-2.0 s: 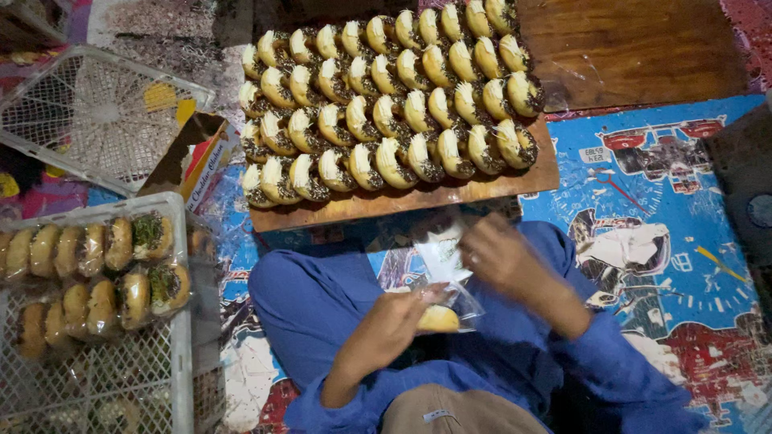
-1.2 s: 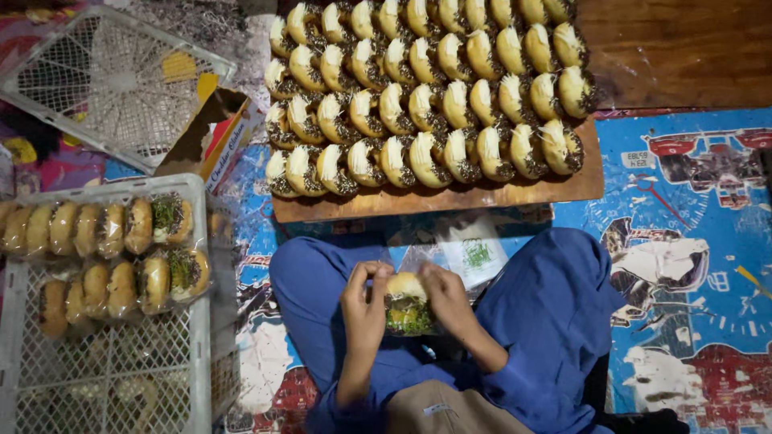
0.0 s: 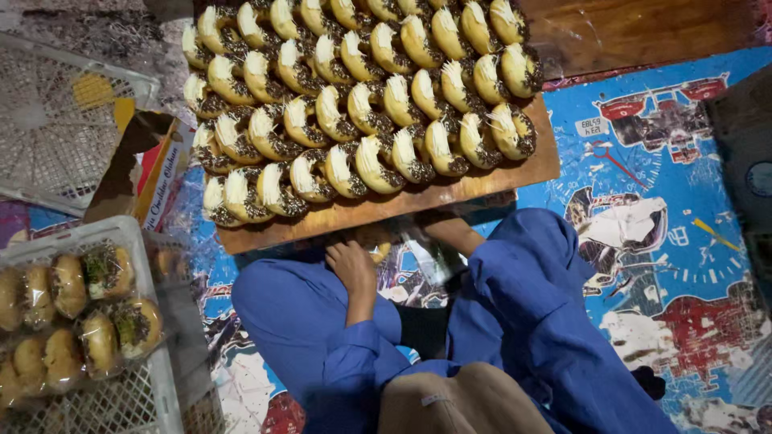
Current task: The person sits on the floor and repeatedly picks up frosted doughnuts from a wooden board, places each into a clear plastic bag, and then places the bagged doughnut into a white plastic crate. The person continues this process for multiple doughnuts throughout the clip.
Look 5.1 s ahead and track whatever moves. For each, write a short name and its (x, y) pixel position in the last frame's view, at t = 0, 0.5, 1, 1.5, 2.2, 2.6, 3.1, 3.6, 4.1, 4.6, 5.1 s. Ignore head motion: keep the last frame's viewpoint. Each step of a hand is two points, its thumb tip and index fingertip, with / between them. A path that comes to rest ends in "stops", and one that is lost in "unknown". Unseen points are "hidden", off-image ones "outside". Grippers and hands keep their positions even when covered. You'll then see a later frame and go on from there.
frosted chocolate-sprinkle doughnut: (511, 131) (511, 131) (511, 131) (534, 136) (431, 279) (385, 254) (459, 330) (460, 304) (418, 313) (423, 312) (415, 356)
clear plastic bag with green logo: (425, 251) (425, 245) (430, 252) (334, 275) (381, 259) (382, 255) (457, 320) (460, 313) (424, 319) (421, 314) (419, 356)
left hand: (359, 248)/(352, 249) (418, 252)/(399, 230) (387, 224)/(398, 215) (306, 257)/(316, 254) (341, 256)/(367, 227) (374, 264)/(381, 216) (436, 290)/(430, 275) (458, 329)/(455, 318) (422, 345)/(417, 334) (424, 334)/(416, 338) (382, 311)/(377, 307)
right hand: (425, 228)/(424, 220) (436, 261)/(435, 255) (433, 285)/(433, 245) (535, 160)/(590, 138) (428, 307)/(482, 242) (412, 288)/(444, 228) (463, 314)/(441, 269) (479, 320)/(467, 304) (555, 218)/(566, 218) (449, 347)/(429, 336) (521, 280)/(526, 234)

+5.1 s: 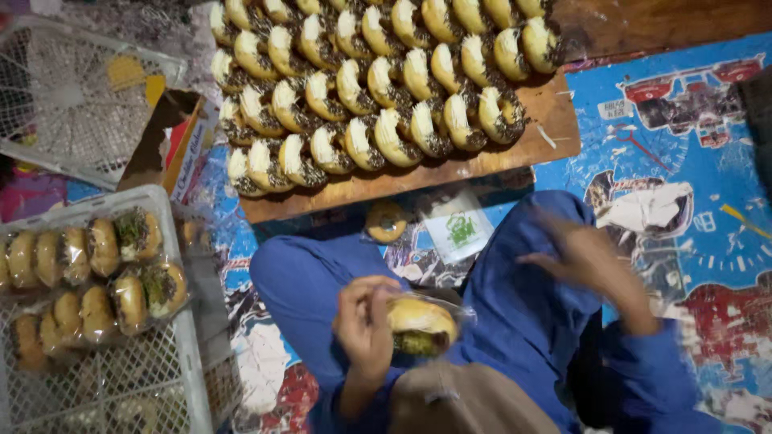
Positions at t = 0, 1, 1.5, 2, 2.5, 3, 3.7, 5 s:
frosted chocolate-sprinkle doughnut: (419, 325) (395, 221) (382, 220) stops
frosted chocolate-sprinkle doughnut: (501, 116) (501, 116) (501, 116) (501, 116) (518, 112) (521, 146) (376, 247) (400, 326)
clear plastic bag with green logo: (422, 325) (396, 221) (382, 221) stops
clear plastic bag with green logo: hidden (446, 240) (443, 231) (411, 247) (361, 242) (371, 235) (370, 239) (404, 331)
left hand: (388, 280)/(383, 276) (380, 232)/(372, 224) (436, 236)/(433, 230) (383, 213)/(398, 215) (334, 231)/(349, 215) (332, 234)/(357, 217) (350, 246)/(369, 199) (382, 330)/(371, 328)
right hand: (530, 262)/(538, 216) (447, 218)/(450, 213) (444, 256)/(440, 243) (419, 291)/(408, 253) (518, 132)/(580, 112) (515, 166)/(594, 126) (415, 262)/(425, 202) (556, 236)/(548, 204)

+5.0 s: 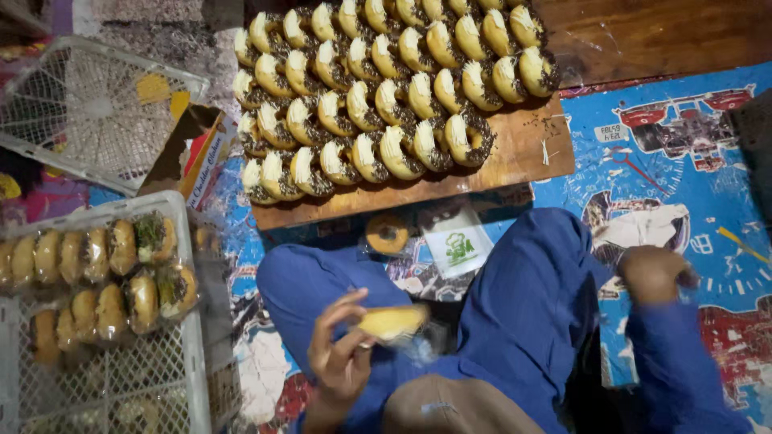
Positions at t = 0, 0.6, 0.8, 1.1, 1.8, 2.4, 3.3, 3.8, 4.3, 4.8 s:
frosted chocolate-sprinkle doughnut: (391, 322) (349, 299) (383, 239) (383, 224) stops
frosted chocolate-sprinkle doughnut: (467, 139) (467, 139) (467, 139) (467, 139) (467, 139) (501, 131) (386, 245) (425, 282) (450, 265) (424, 309)
clear plastic bag with green logo: (397, 330) (349, 299) (383, 238) (382, 223) stops
clear plastic bag with green logo: hidden hidden (451, 244) (446, 247) (444, 253) (344, 255) (382, 244) (415, 278) (444, 265) (429, 311)
left hand: (377, 329)/(366, 328) (326, 309)/(325, 317) (359, 246)/(355, 250) (377, 239)/(369, 226) (470, 273)/(459, 239) (319, 242)/(332, 238) (363, 246)/(390, 210) (399, 284)/(394, 262) (435, 316)/(431, 309) (422, 359)/(419, 339)
right hand: (551, 248)/(544, 217) (400, 297)/(402, 304) (461, 230)/(463, 221) (446, 225)/(443, 220) (466, 270)/(466, 225) (512, 157)/(553, 134) (400, 271)/(427, 206) (440, 309)/(420, 265) (447, 318)/(444, 301) (524, 262)/(518, 252)

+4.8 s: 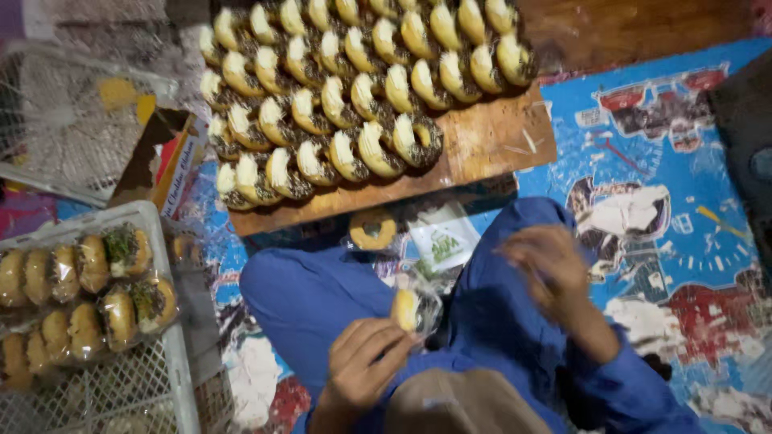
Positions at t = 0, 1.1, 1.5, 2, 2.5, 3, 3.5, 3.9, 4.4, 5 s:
frosted chocolate-sprinkle doughnut: hidden hidden hidden hidden (312, 318) (163, 381) (153, 361) (156, 387) stops
frosted chocolate-sprinkle doughnut: hidden hidden hidden hidden (320, 340) (131, 393) (126, 373) (120, 400) stops
frosted chocolate-sprinkle doughnut: (373, 229) (373, 229) (359, 266) (341, 313) (322, 360) (91, 409) (96, 380) (92, 404) stops
frosted chocolate-sprinkle doughnut: (409, 310) (343, 303) (375, 236) (380, 241) (339, 373) (73, 407) (76, 384) (66, 407) stops
clear plastic bag with green logo: hidden hidden hidden hidden (311, 319) (161, 383) (152, 362) (153, 388) stops
clear plastic bag with green logo: hidden hidden hidden hidden (320, 340) (131, 393) (126, 373) (120, 400) stops
clear plastic bag with green logo: (373, 230) (373, 230) (359, 266) (341, 313) (323, 360) (91, 408) (96, 380) (92, 404) stops
clear plastic bag with green logo: (416, 310) (345, 305) (376, 237) (380, 241) (341, 372) (75, 406) (76, 384) (66, 407) stops
left hand: (412, 359)/(409, 338) (321, 313)/(320, 320) (359, 248)/(342, 248) (378, 235)/(366, 226) (344, 392)/(338, 363) (150, 403)/(54, 417) (168, 347)/(57, 369) (175, 382)/(54, 390) outside/(29, 426) outside
right hand: (508, 255)/(502, 246) (374, 303)/(379, 311) (383, 246)/(399, 246) (383, 244)/(382, 232) (337, 381)/(290, 354) (309, 326)/(287, 263) (362, 288)/(345, 278) (385, 286)/(371, 284) (380, 289)/(369, 287) (337, 305)/(328, 300)

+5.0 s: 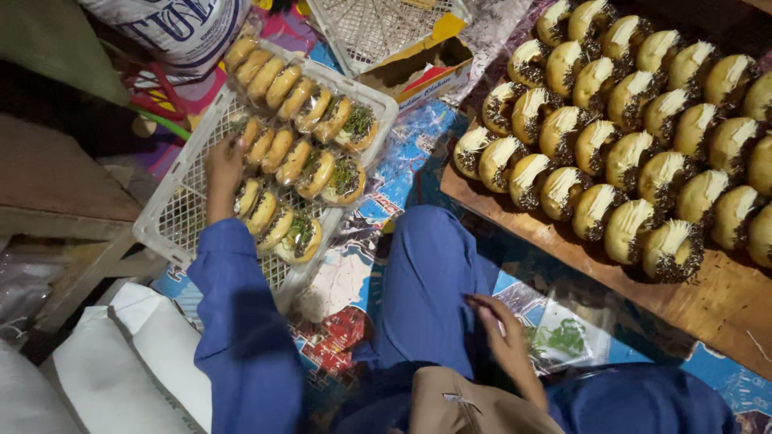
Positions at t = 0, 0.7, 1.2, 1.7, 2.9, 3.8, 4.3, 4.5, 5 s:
frosted chocolate-sprinkle doughnut: (672, 251) (672, 251) (672, 251) (672, 251) (672, 251) (710, 279) (557, 317) (568, 322) (564, 309)
clear plastic bag with green logo: hidden hidden (563, 321) (569, 320) (647, 369) (529, 272) (586, 307) (601, 310) (612, 337)
left hand: (246, 134)/(236, 124) (273, 152)/(234, 137) (268, 149)/(227, 118) (560, 343)/(570, 315) (592, 331)/(596, 299) (482, 241)/(512, 241) (528, 279)/(564, 265) (559, 315)/(587, 279) (559, 310)/(585, 285)
right hand: (482, 309)/(474, 297) (331, 208)/(342, 181) (420, 276)/(427, 259) (598, 314)/(602, 311) (580, 359)/(611, 326) (685, 279)/outside (554, 339)/(641, 326) (571, 347)/(659, 336) (592, 371)/(653, 331)

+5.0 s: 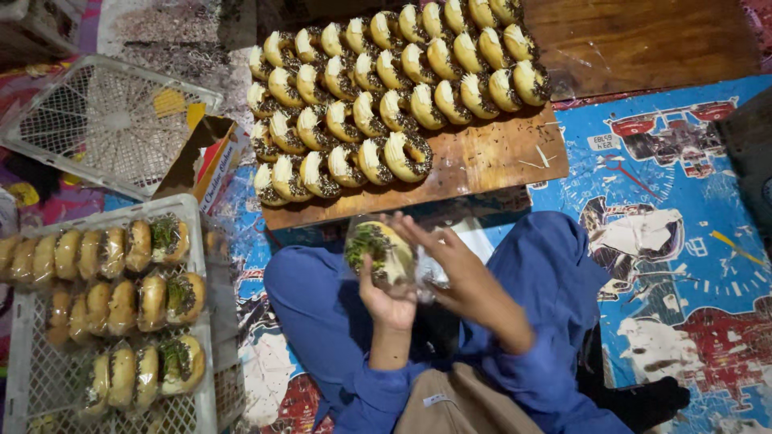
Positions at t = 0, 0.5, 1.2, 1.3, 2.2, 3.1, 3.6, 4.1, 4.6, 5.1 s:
frosted chocolate-sprinkle doughnut: (384, 252) (449, 320) (437, 264) (433, 271) (361, 291) (387, 234) (389, 228) (395, 215) stops
clear plastic bag with green logo: (380, 253) (448, 307) (446, 260) (448, 264) (361, 279) (387, 233) (390, 228) (394, 218) stops
clear plastic bag with green logo: hidden hidden hidden (450, 244) (450, 244) (450, 244) (442, 247) (483, 228) (545, 244) (362, 251)
left hand: (370, 258)/(384, 222) (417, 270)/(433, 265) (437, 295)/(437, 284) (408, 281)/(409, 285) (325, 262)/(324, 269) (367, 243)/(362, 248) (413, 252)/(409, 232) (491, 282)/(504, 271) (464, 242)/(443, 217) (326, 253)/(336, 252)
right hand: (416, 282)/(416, 223) (457, 297)/(429, 246) (478, 266)/(479, 252) (507, 238)/(513, 212) (391, 238)/(380, 241) (442, 241)/(451, 232) (444, 232)/(443, 225) (483, 271)/(477, 251) (513, 261)/(518, 218) (391, 185)/(433, 136)

